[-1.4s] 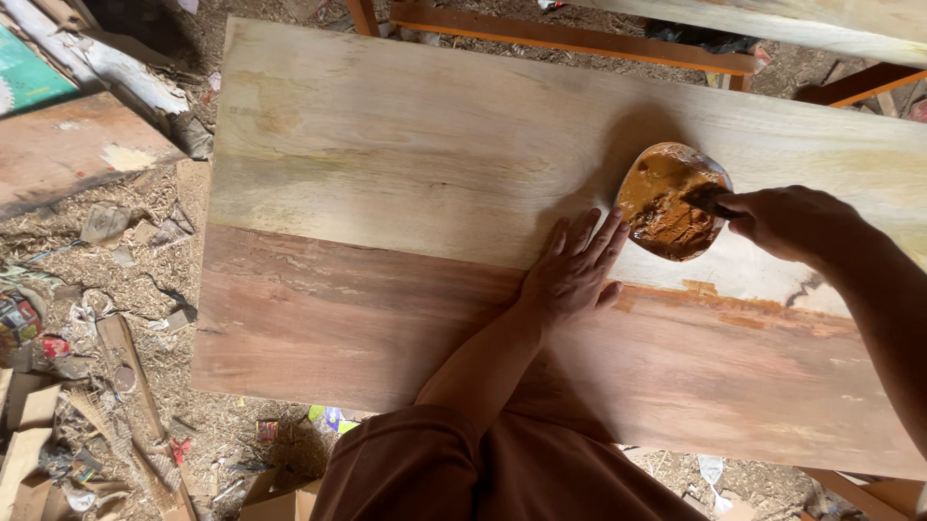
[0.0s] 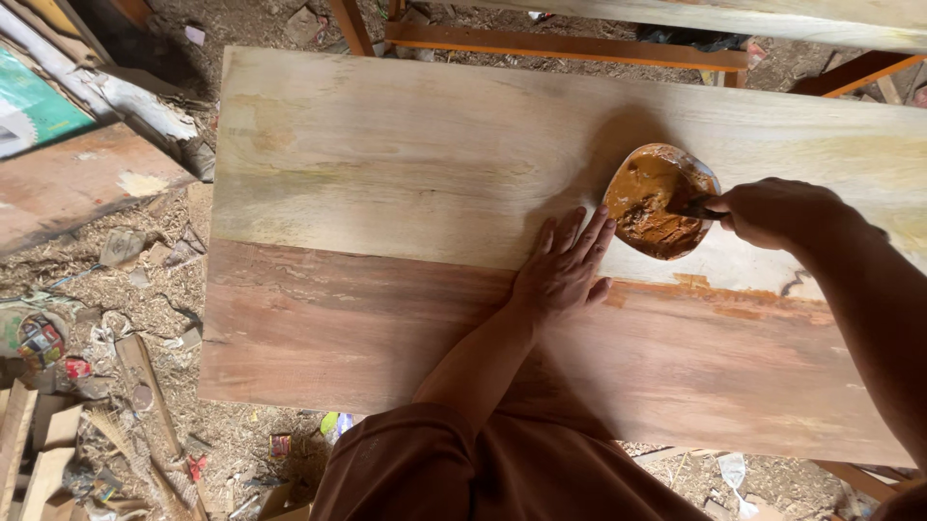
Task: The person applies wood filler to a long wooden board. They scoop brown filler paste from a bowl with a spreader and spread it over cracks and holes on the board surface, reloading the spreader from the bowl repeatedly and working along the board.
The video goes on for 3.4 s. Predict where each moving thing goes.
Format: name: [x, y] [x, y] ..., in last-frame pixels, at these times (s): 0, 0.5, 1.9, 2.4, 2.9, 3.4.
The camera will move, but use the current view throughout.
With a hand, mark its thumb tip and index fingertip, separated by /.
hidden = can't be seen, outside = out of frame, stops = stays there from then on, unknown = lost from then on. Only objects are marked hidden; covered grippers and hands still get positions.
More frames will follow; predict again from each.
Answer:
dark-handled putty spreader: [702, 210] [708, 338] [571, 364] [568, 361] [522, 364] [601, 379]
left hand: [607, 284]/[607, 220] [574, 240]/[573, 188] [328, 83]/[309, 34] stops
right hand: [728, 223]/[710, 211] [719, 315]/[681, 303] [570, 330]/[593, 302] [571, 313]/[590, 301] [517, 319]/[532, 307] [588, 326]/[598, 318]

